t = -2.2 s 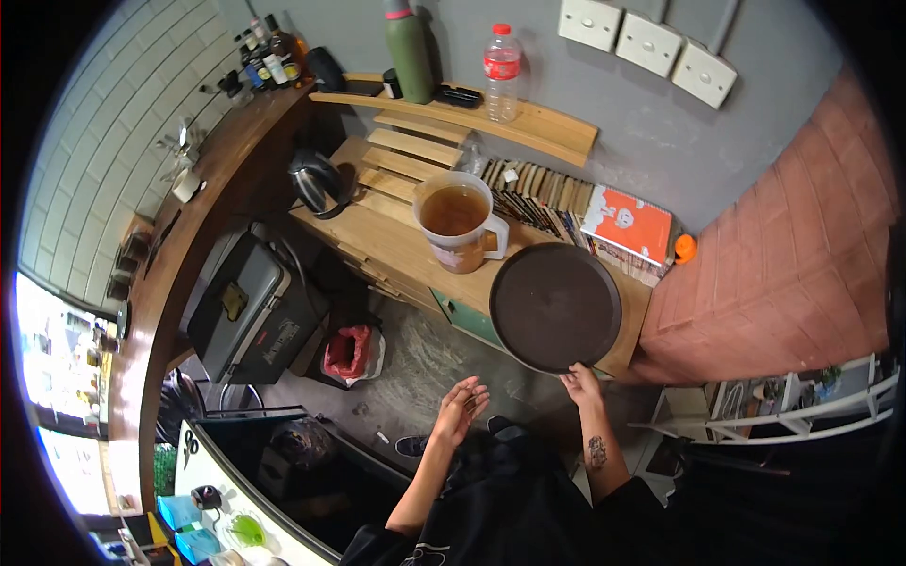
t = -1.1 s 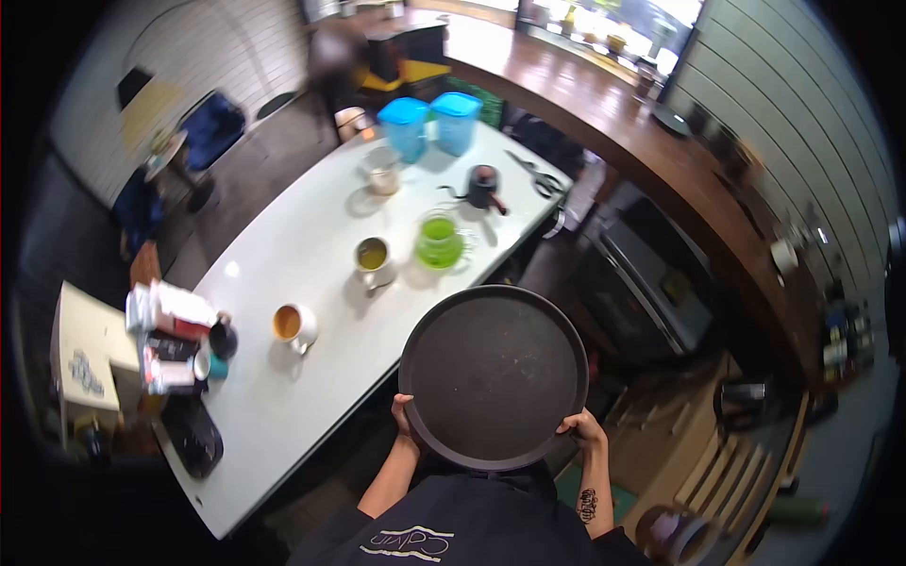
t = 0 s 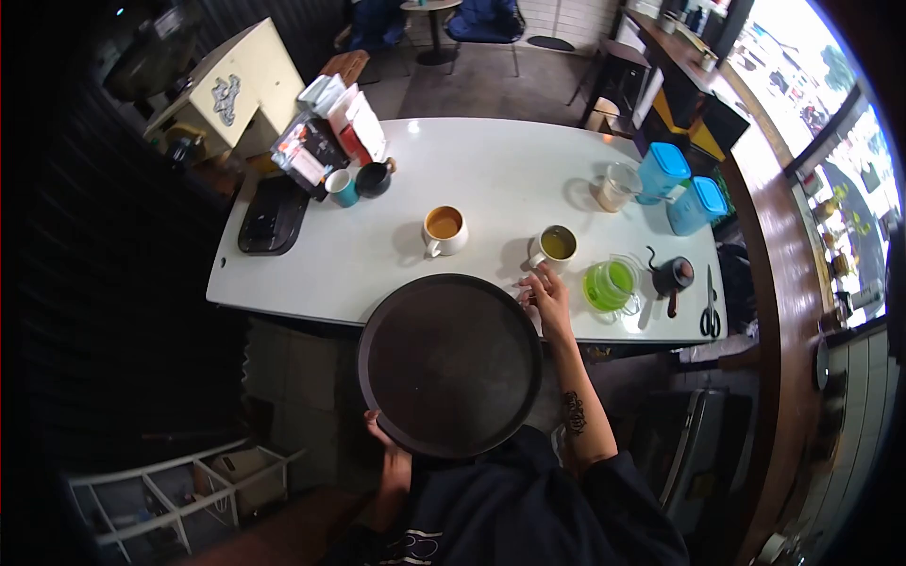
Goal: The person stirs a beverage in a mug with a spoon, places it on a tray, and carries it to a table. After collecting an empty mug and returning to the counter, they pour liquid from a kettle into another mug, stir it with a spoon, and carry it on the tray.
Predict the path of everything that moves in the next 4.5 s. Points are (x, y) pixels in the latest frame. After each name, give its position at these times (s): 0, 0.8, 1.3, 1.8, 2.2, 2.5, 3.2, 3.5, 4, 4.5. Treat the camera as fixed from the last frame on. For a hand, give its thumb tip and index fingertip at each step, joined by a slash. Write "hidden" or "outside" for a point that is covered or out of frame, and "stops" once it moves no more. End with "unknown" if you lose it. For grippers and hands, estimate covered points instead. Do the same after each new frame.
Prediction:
round dark brown serving tray: (449, 365) (456, 370) (439, 369) (357, 394) (293, 419) (266, 407) (190, 328) (189, 302) (169, 273) (173, 241)
white mug with white handle: (555, 246) (538, 269) (417, 361) (318, 407) (285, 415) (260, 403) (186, 326) (186, 298) (169, 272) (173, 239)
left hand: (374, 417)/(392, 400) (389, 429)/(402, 407) (382, 444)/(392, 421) (336, 473)/(334, 454) (301, 483)/(301, 472) (266, 472)/(265, 459) (171, 375)/(180, 366) (155, 327)/(167, 333) (146, 279)/(156, 287) (153, 243)/(162, 253)
right hand: (532, 275)/(533, 263) (536, 298)/(528, 311) (443, 387)/(445, 398) (345, 424)/(353, 432) (299, 377)/(303, 374) (270, 345)/(280, 329) (209, 274)/(211, 282) (218, 263)/(236, 263) (191, 258)/(196, 266) (192, 229)/(192, 236)

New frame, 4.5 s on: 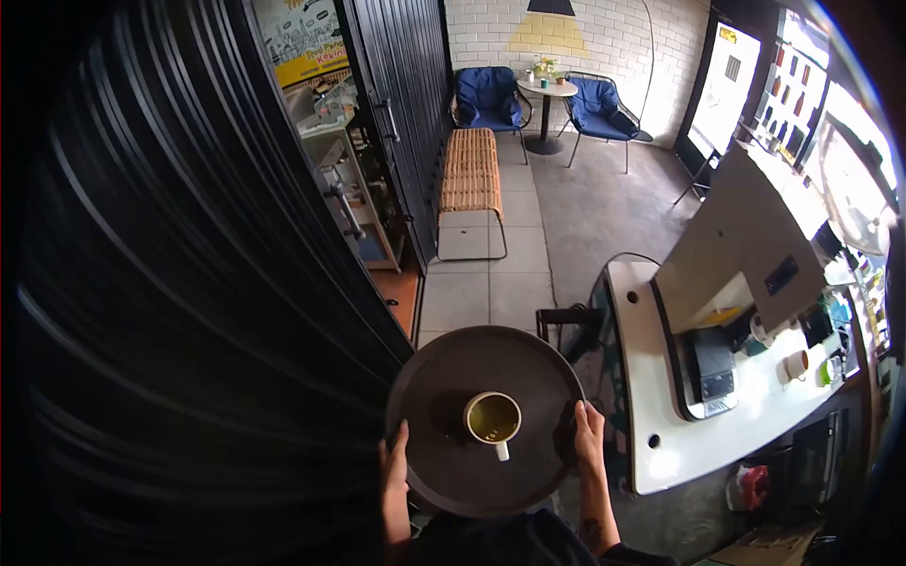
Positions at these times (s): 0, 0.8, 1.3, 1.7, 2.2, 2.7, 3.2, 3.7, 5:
round dark brown serving tray: (486, 420) (523, 264) (543, 209) (551, 166) (573, 137) (585, 113) (578, 92) (566, 81) (534, 70)
white mug with white handle: (493, 417) (520, 268) (540, 216) (552, 173) (576, 143) (586, 117) (580, 96) (566, 85) (533, 73)
left hand: (405, 423)/(389, 428) (459, 245)/(457, 253) (498, 189)/(495, 198) (513, 149)/(507, 159) (542, 123)/(538, 130) (552, 104)/(548, 114) (550, 83)/(550, 91) (540, 76)/(541, 83) (513, 70)/(510, 78)
right hand: (578, 402)/(568, 412) (596, 273)/(588, 286) (598, 227)/(594, 238) (600, 179)/(596, 187) (616, 150)/(613, 154) (620, 116)/(619, 120) (608, 98)/(606, 101) (591, 83)/(592, 86) (556, 65)/(552, 69)

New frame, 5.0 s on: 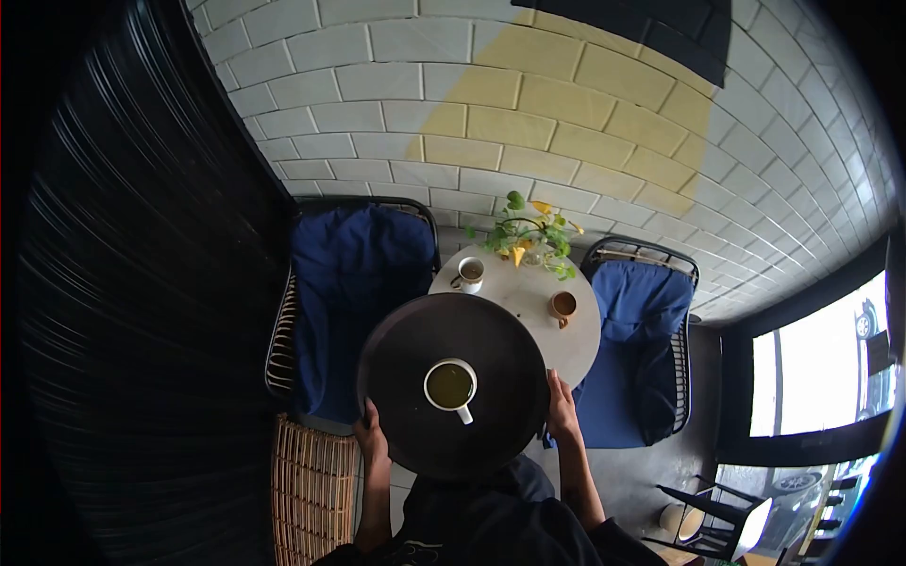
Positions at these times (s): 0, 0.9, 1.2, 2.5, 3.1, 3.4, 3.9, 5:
round dark brown serving tray: (453, 385) (413, 381) (419, 376) (440, 365) (420, 396) (420, 396) (425, 392) (443, 381)
white mug with white handle: (450, 385) (413, 387) (419, 383) (448, 336) (475, 280) stops
white and blue mug with gold handle: (470, 273) (472, 272) (502, 280) (522, 287) (522, 287) (522, 287) (522, 287) (541, 301)
left hand: (366, 401)/(365, 399) (359, 434)/(368, 433) (362, 427)/(372, 426) (384, 406)/(394, 409) (374, 445)/(384, 447) (375, 446)/(384, 446) (376, 437)/(383, 440) (382, 415)/(386, 417)
right hand: (552, 369)/(532, 369) (466, 286)/(473, 261) (495, 294)/(503, 269) (456, 358)/(448, 313) (466, 294)/(482, 265) (463, 294)/(483, 270) (490, 315)/(503, 302) (536, 318)/(532, 331)

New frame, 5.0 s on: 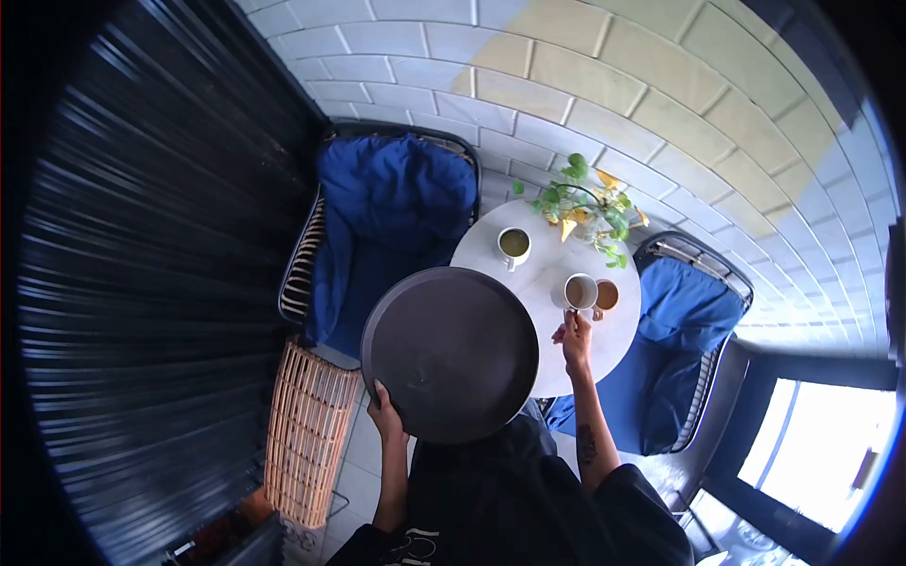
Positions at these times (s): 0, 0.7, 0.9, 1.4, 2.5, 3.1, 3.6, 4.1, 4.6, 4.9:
round dark brown serving tray: (450, 354) (525, 450) (548, 495) outside outside (621, 565) (607, 565) (608, 564) (609, 563) outside
white and blue mug with gold handle: (579, 293) (542, 501) (556, 542) outside outside (651, 554) (643, 552) (651, 555) (659, 559) outside
left hand: (376, 380)/(382, 378) (460, 419)/(460, 405) (510, 456)/(510, 444) (591, 563)/(584, 554) (681, 552)/(672, 549) (631, 555)/(617, 551) (615, 559)/(596, 554) unknown
right hand: (569, 309)/(561, 321) (529, 506)/(523, 504) (537, 544)/(535, 542) outside outside (646, 556)/(643, 555) (648, 551)/(642, 552) (662, 549)/(658, 552) (654, 561)/(649, 560) outside

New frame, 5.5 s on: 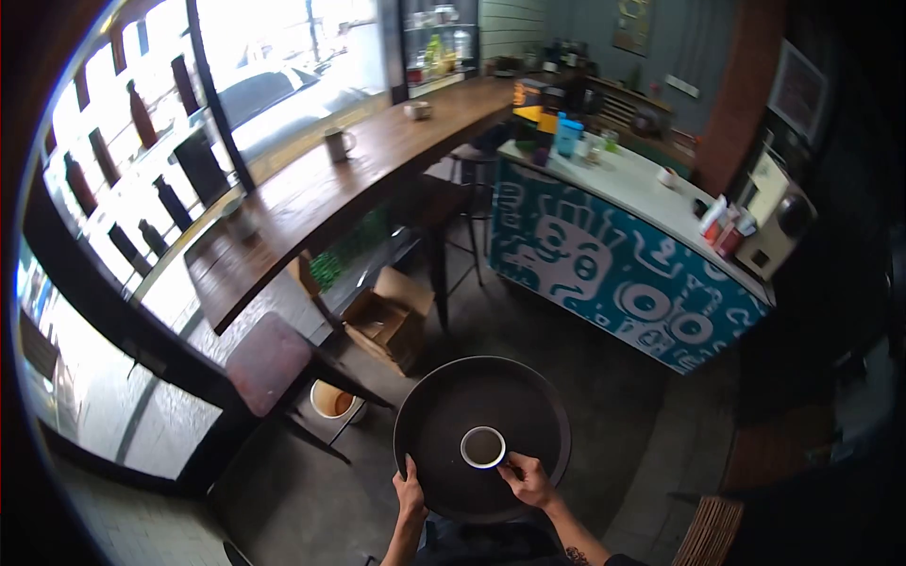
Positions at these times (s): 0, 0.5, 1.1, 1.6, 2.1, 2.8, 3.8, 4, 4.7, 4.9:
round dark brown serving tray: (481, 439) (654, 464) (772, 429) (806, 393) (821, 354) (809, 294) (770, 223) (759, 212) (716, 173) (699, 161)
white and blue mug with gold handle: (483, 447) (648, 461) (769, 431) (802, 395) (818, 355) (808, 298) (771, 226) (760, 215) (716, 174) (699, 161)
left hand: (403, 459)/(419, 463) (601, 449)/(599, 459) (757, 388)/(751, 401) (796, 357)/(790, 365) (806, 330)/(800, 337) (794, 277)/(793, 285) (761, 219)/(763, 226) (750, 208)/(752, 215) (710, 171)/(710, 176) (695, 158)/(694, 163)
right hand: (496, 470)/(501, 474) (698, 500)/(708, 488) (785, 470)/(775, 473) (814, 431)/(808, 434) (834, 376)/(830, 382) (823, 313)/(819, 318) (780, 227)/(778, 231) (769, 214)/(767, 219) (723, 173)/(724, 178) (705, 161)/(706, 166)

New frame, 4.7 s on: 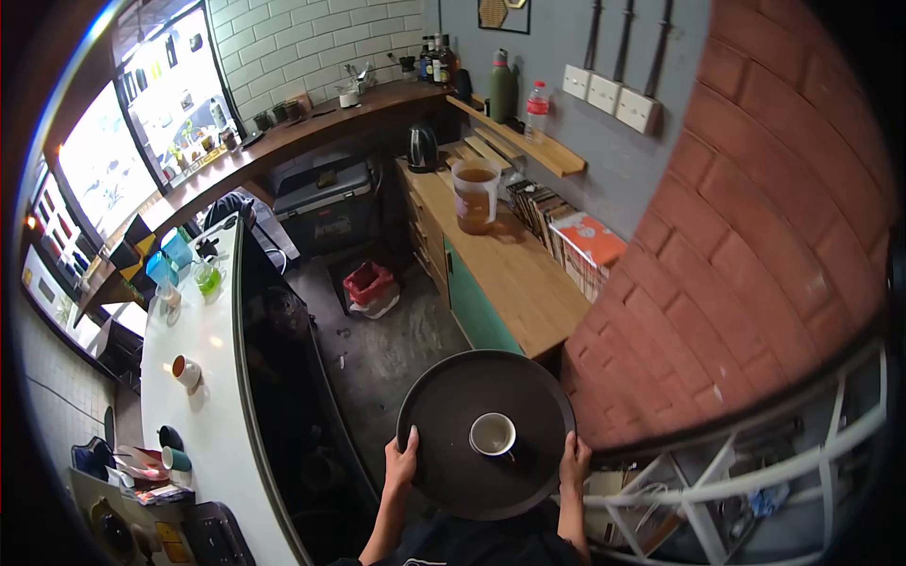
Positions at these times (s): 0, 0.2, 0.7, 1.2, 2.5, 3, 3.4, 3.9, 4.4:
round dark brown serving tray: (487, 433) (484, 363) (491, 297) (505, 278) (511, 275) (511, 275) hidden hidden hidden
white and blue mug with gold handle: (493, 434) (494, 362) (496, 297) (507, 283) (496, 262) (331, 283) (244, 350) (213, 381) (204, 390)
left hand: (414, 427)/(423, 435) (419, 359)/(425, 368) (441, 287)/(443, 297) (470, 257)/(466, 270) (442, 282)/(440, 288) (327, 286)/(310, 275) (255, 346)/(226, 343) (222, 372)/(199, 382) (210, 376)/(191, 393)
right hand: (572, 432)/(567, 446) (560, 360)/(556, 375) (549, 305)/(547, 317) (547, 307)/(548, 316) (495, 274)/(497, 283) (343, 287)/(350, 292) (258, 344)/(264, 345) (222, 371)/(229, 371) (213, 372)/(218, 372)

